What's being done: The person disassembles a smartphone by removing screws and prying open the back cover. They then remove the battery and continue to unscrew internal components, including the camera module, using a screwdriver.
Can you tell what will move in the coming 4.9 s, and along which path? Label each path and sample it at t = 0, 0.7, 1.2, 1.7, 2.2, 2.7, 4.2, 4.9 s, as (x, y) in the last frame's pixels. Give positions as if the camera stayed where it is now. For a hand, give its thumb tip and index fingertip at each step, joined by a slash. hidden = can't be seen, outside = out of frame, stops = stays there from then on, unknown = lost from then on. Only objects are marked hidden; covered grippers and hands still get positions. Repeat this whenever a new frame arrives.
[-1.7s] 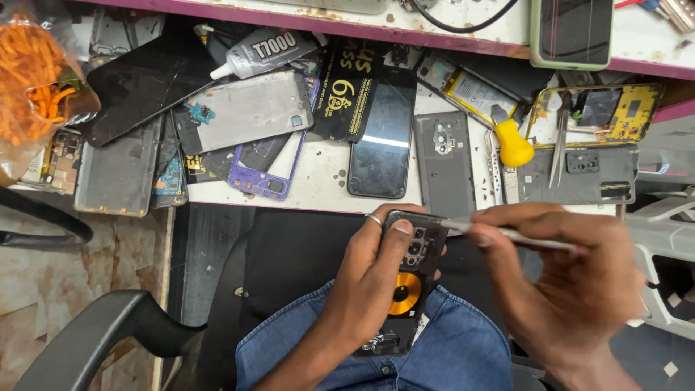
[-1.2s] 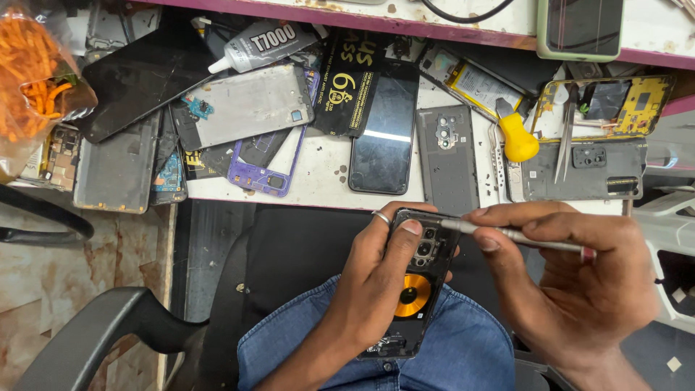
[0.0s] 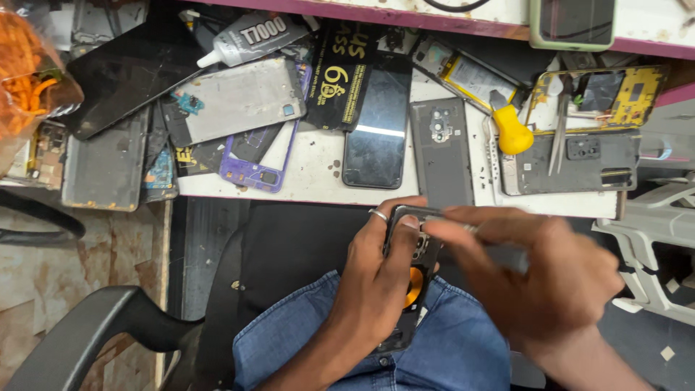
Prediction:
silver precision screwdriver with red cap: (478, 232) (461, 231) (510, 221) (526, 209) (508, 215) (528, 210) (541, 237) (526, 235)
left hand: (408, 224)/(425, 214) (402, 218)/(415, 210) (405, 221)/(426, 214) (399, 224)/(431, 191) (376, 197)/(436, 190) (412, 245)/(441, 219) (399, 241)/(439, 217) (398, 238)/(432, 221)
right hand: (457, 216)/(492, 205) (430, 243)/(479, 227) (492, 214)/(540, 195) (535, 190)/(569, 174) (510, 201)/(535, 189) (539, 192)/(570, 184) (515, 230)/(550, 207) (509, 220)/(555, 199)

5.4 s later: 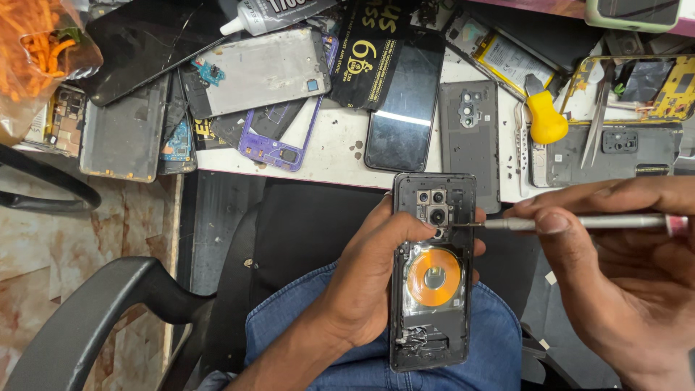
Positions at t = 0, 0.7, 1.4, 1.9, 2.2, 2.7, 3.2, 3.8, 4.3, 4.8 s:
black smartphone with exposed orange charging coil: (432, 272) (438, 231) (438, 254) (447, 234) (443, 243) (438, 263) (444, 271) (448, 291) (443, 291) (449, 241)
silver precision screwdriver with red cap: (572, 224) (524, 255) (523, 250) (518, 278) (513, 254) (500, 245) (527, 242) (512, 245) (528, 240) (532, 250)
left hand: (424, 221)/(455, 203) (443, 243)/(441, 195) (446, 241)/(450, 192) (458, 254)/(453, 192) (449, 247)/(450, 190) (426, 232)/(445, 188) (435, 240)/(447, 200) (464, 254)/(472, 228) (465, 257)/(467, 212) (459, 259)/(433, 186)
right hand: (550, 209)/(593, 190) (463, 245)/(461, 226) (466, 237)/(462, 229) (471, 234)/(474, 240) (466, 222)/(477, 224) (461, 230)/(455, 213) (483, 224)/(478, 215) (468, 236)/(466, 218) (470, 239)/(470, 220) (475, 244)/(475, 231)

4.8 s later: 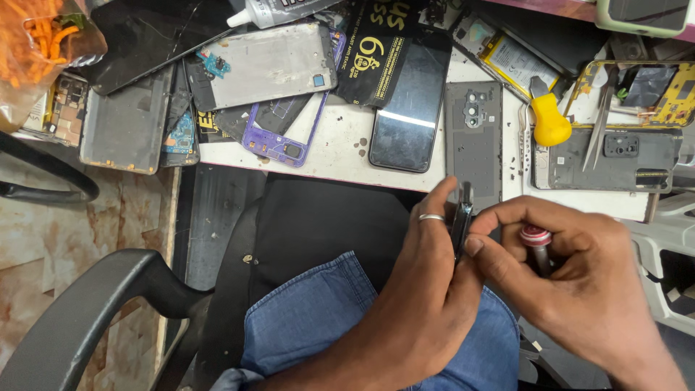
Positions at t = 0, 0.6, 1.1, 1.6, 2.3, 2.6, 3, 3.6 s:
black smartphone with exposed orange charging coil: (459, 244) (463, 241) (461, 242) (465, 243) (466, 244) (462, 245) (462, 245) (454, 272)
silver precision screwdriver with red cap: (541, 255) (526, 271) (531, 277) (530, 276) (533, 281) (526, 279) (530, 284) (545, 258)
left hand: (469, 262)/(443, 188) (487, 264)/(440, 188) (484, 267)/(442, 189) (487, 272)/(442, 190) (492, 276)/(436, 191) (490, 271)/(437, 186) (488, 272)/(438, 191) (457, 256)/(470, 209)
right hand: (483, 248)/(483, 235) (480, 262)/(481, 257) (476, 260)/(479, 249) (481, 267)/(483, 261) (478, 270)/(487, 267) (472, 274)/(480, 270) (473, 268)/(478, 267) (506, 254)/(487, 252)

